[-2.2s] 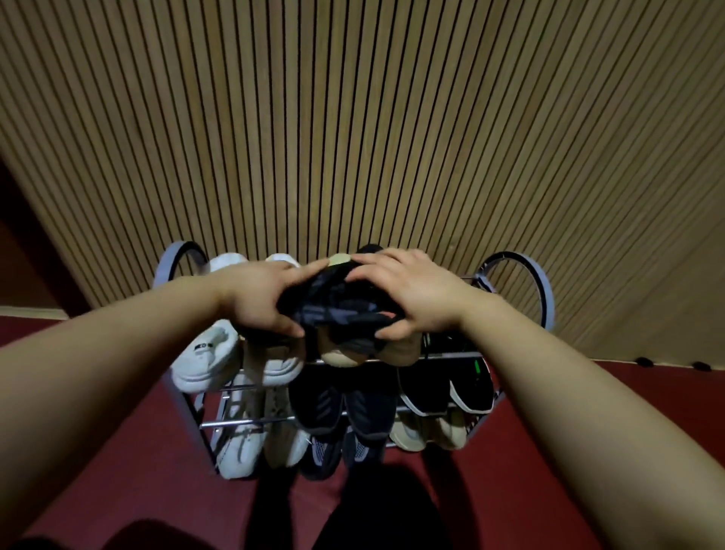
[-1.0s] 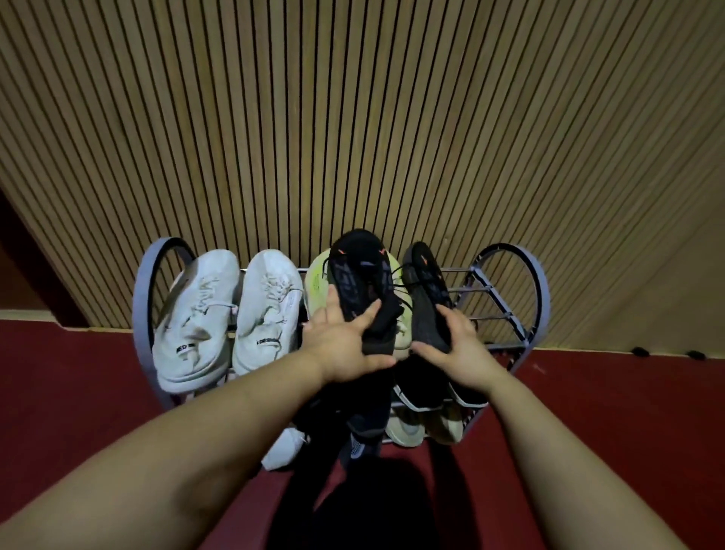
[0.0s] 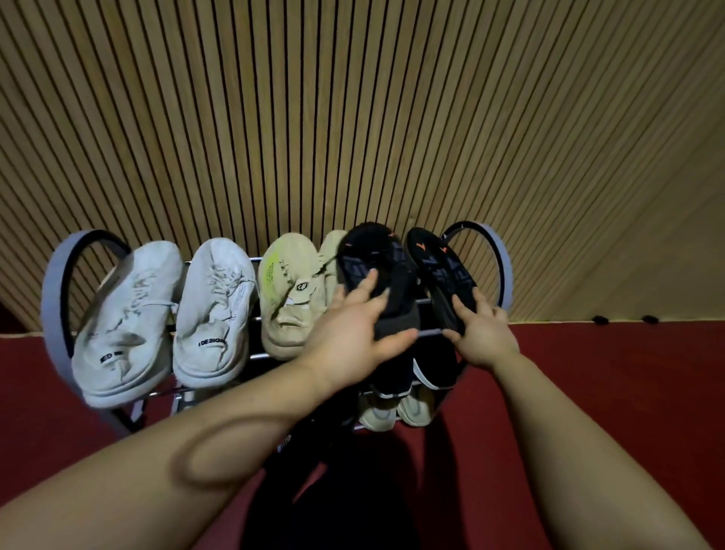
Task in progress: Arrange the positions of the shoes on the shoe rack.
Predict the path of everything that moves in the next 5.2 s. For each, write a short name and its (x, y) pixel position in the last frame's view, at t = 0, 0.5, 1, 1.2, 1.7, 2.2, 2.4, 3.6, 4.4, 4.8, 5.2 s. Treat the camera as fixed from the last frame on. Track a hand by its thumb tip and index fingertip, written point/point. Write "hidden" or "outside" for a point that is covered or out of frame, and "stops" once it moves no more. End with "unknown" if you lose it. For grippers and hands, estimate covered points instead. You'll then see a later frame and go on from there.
black sneaker with orange marks: (377, 278) (400, 273) (415, 260) (405, 270) (403, 267) (399, 267) (399, 265) (403, 279) (397, 280) stops
black sneaker with orange marks: (442, 276) (446, 270) (463, 276) (450, 273) (451, 275) (451, 278) (453, 277) (448, 273) (443, 272) (440, 269) (437, 263)
left hand: (418, 330)/(403, 278) (453, 321)/(437, 272) (451, 323)/(444, 268) (445, 334)/(435, 283) (447, 337)/(428, 274) (427, 322)/(418, 272) (432, 321)/(422, 268) (418, 292)/(409, 278) (417, 300)/(410, 263) (412, 298)/(405, 260) (390, 279)/(391, 255)
right hand: (443, 326)/(454, 290) (448, 329)/(455, 292) (467, 316)/(478, 291) (453, 320)/(463, 289) (460, 330)/(461, 294) (455, 324)/(463, 292) (459, 318)/(468, 290) (458, 329)/(455, 287) (455, 295)/(449, 287) (420, 303)/(434, 287) (422, 294)/(447, 273)

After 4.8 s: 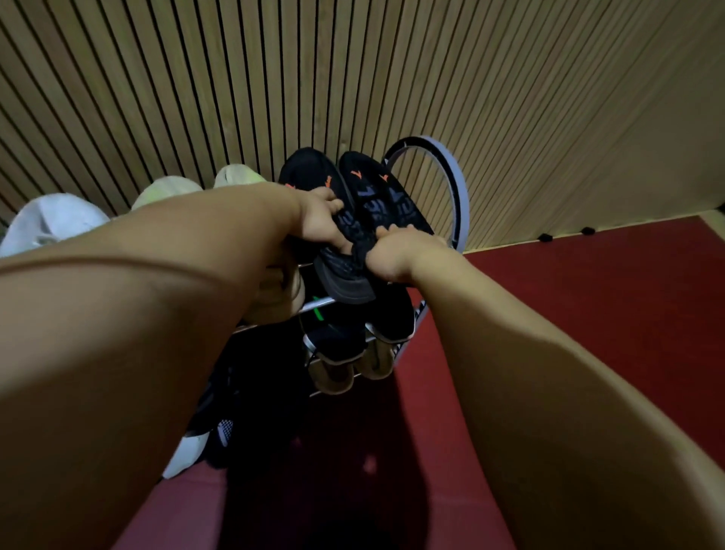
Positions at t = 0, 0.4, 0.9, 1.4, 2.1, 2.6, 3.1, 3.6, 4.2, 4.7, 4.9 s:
black sneaker with orange marks: (331, 227) (330, 220) (322, 212) (335, 229) (332, 217) (327, 207) (340, 221) stops
black sneaker with orange marks: (383, 204) (378, 198) (378, 195) (373, 193) (362, 186) (417, 238) stops
black sneaker with red heel stripe: (184, 391) (184, 391) (184, 391) (184, 391) (184, 391) (184, 391) (184, 391) (184, 391) (184, 391) (154, 403) (156, 409)
left hand: (352, 247)/(339, 197) (319, 226)/(319, 192) (273, 218)/(280, 173) (318, 199)/(322, 180) (289, 202)/(285, 175) (216, 251)/(201, 206) (176, 293)/(164, 247) (155, 469)/(163, 402) (135, 473)/(98, 417) (147, 459)/(102, 405) (141, 466)/(99, 411)
right hand: (363, 251)/(378, 229) (362, 241)/(392, 209) (344, 244)/(358, 197) (351, 237)/(347, 227) (337, 227)/(341, 200) (271, 252)/(297, 227) (211, 291)/(252, 250) (202, 403)/(238, 343) (157, 436)/(195, 372) (162, 454)/(181, 402) (146, 459)/(187, 381)

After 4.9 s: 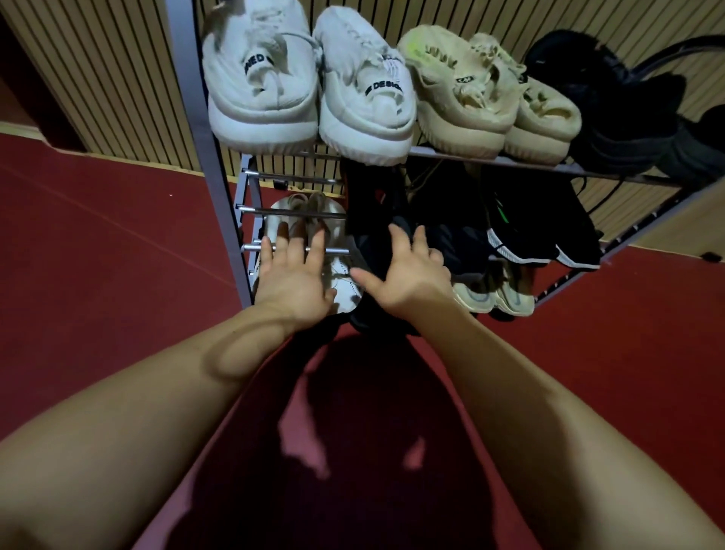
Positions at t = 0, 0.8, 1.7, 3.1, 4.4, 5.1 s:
black sneaker with red heel stripe: (377, 227) (437, 254) (447, 259) (593, 227) (602, 239) (602, 239)
black sneaker with red heel stripe: (451, 218) (451, 218) (451, 218) (451, 218) (436, 220) (420, 247)
left hand: (335, 283)/(316, 221) (369, 277)/(389, 188) (419, 312)/(403, 228) (424, 316)/(424, 263) (405, 269)/(412, 247) (386, 291)/(372, 227)
right hand: (354, 269)/(393, 222) (491, 307)/(462, 221) (495, 260)/(526, 193) (557, 256)/(616, 224) (457, 278)/(480, 226) (471, 264)/(513, 179)

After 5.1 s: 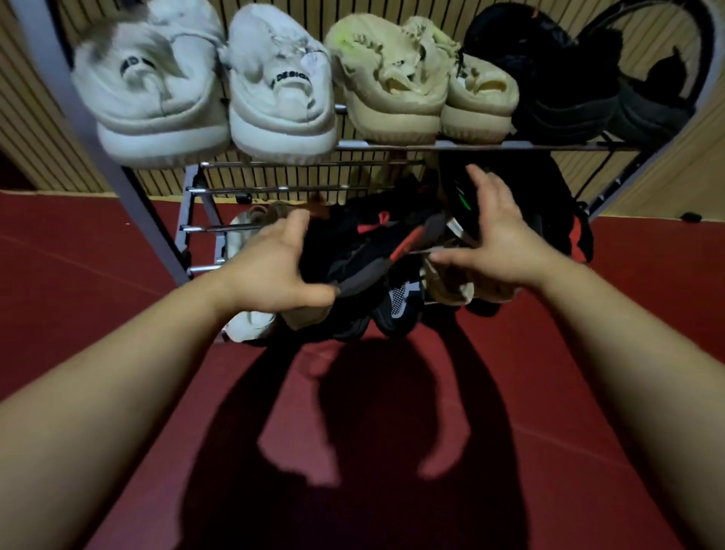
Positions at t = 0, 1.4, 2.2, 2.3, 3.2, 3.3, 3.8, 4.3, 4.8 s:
black sneaker with red heel stripe: (555, 204) (555, 204) (547, 210) (542, 214) (336, 214) (309, 213) (311, 223) (317, 215) (317, 215)
black sneaker with red heel stripe: (368, 247) (464, 228) (438, 233) (420, 232) (259, 214) (241, 215) (230, 214) (234, 228) (234, 228)
black sneaker with green stripes and white sole: (464, 193) (464, 193) (464, 193) (464, 193) (464, 193) (464, 193) (464, 193) (473, 204) (450, 218)
left hand: (339, 298)/(321, 231) (470, 290)/(459, 218) (460, 304)/(449, 256) (446, 302)/(431, 255) (295, 280)/(260, 231) (282, 281)/(243, 232) (333, 260)/(306, 187) (361, 264)/(348, 219) (359, 265)/(344, 224)
right hand: (431, 257)/(464, 162) (474, 273)/(504, 235) (516, 241)/(566, 214) (505, 245)/(559, 215) (315, 251)/(364, 198) (290, 255)/(339, 205) (389, 229)/(425, 186) (457, 240)/(498, 212) (430, 269)/(477, 227)

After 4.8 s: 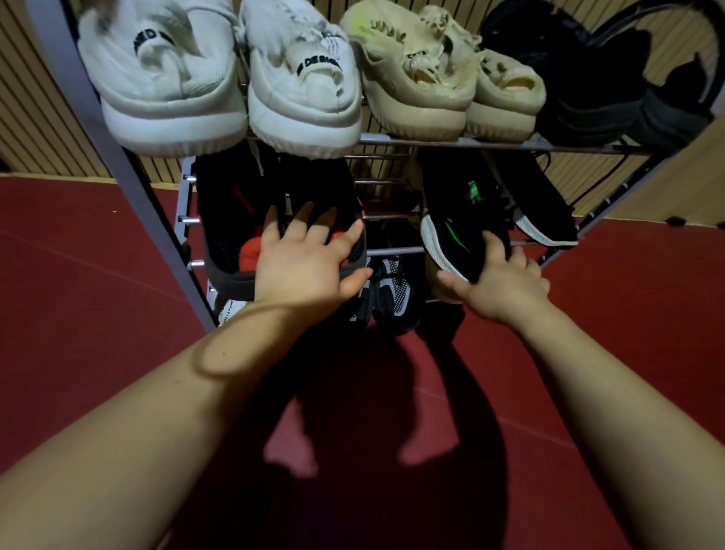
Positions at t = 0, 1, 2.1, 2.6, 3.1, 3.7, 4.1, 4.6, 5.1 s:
black sneaker with green stripes and white sole: (462, 218) (512, 325) (450, 212) (451, 205) (451, 205) (451, 205) (451, 205) (444, 180) (504, 211)
black sneaker with green stripes and white sole: (536, 198) (536, 198) (533, 206) (524, 221) (586, 283) (657, 446) (531, 351) (406, 276) (429, 214)
left hand: (372, 265)/(355, 221) (447, 342)/(514, 267) (461, 277)/(459, 207) (449, 304)/(459, 228) (487, 350)/(520, 278) (560, 511)/(606, 375) (471, 415)/(517, 323) (416, 339)/(399, 248) (477, 220)/(425, 191)
right hand: (441, 269)/(488, 228) (543, 382)/(533, 288) (557, 247)/(556, 255) (573, 251)/(571, 262) (697, 325)/(656, 315) outside (626, 287)/(588, 296) (443, 252)/(465, 209) (494, 258)/(527, 216)

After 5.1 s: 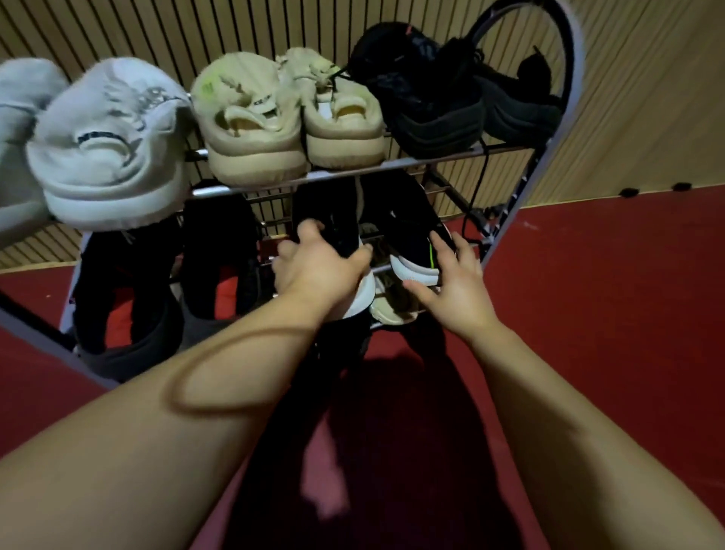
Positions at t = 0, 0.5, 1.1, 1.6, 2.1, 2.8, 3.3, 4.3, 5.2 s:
black sneaker with green stripes and white sole: (334, 244) (344, 244) (346, 227) stops
white knit sneaker: (232, 355) (232, 355) (232, 355) (232, 355) (238, 346) (255, 359) (263, 390) (222, 502) (223, 504)
white knit sneaker: (175, 375) (175, 375) (175, 375) (175, 375) (175, 375) (175, 375) (175, 375) (179, 366) (192, 375)
left hand: (369, 244)/(319, 223) (368, 314)/(338, 239) (345, 380)/(354, 310) (197, 455)/(168, 389) (200, 453)/(174, 386) (221, 446)/(188, 381) (185, 430)/(157, 389) (211, 375)/(164, 357) (226, 401)/(175, 361)
right hand: (407, 276)/(434, 227) (410, 273)/(431, 236) (415, 287)/(460, 254) (215, 399)/(231, 343) (232, 361)/(231, 339) (266, 406)/(282, 337) (292, 444)/(293, 366) (308, 463)/(274, 437) (295, 452)/(274, 413)

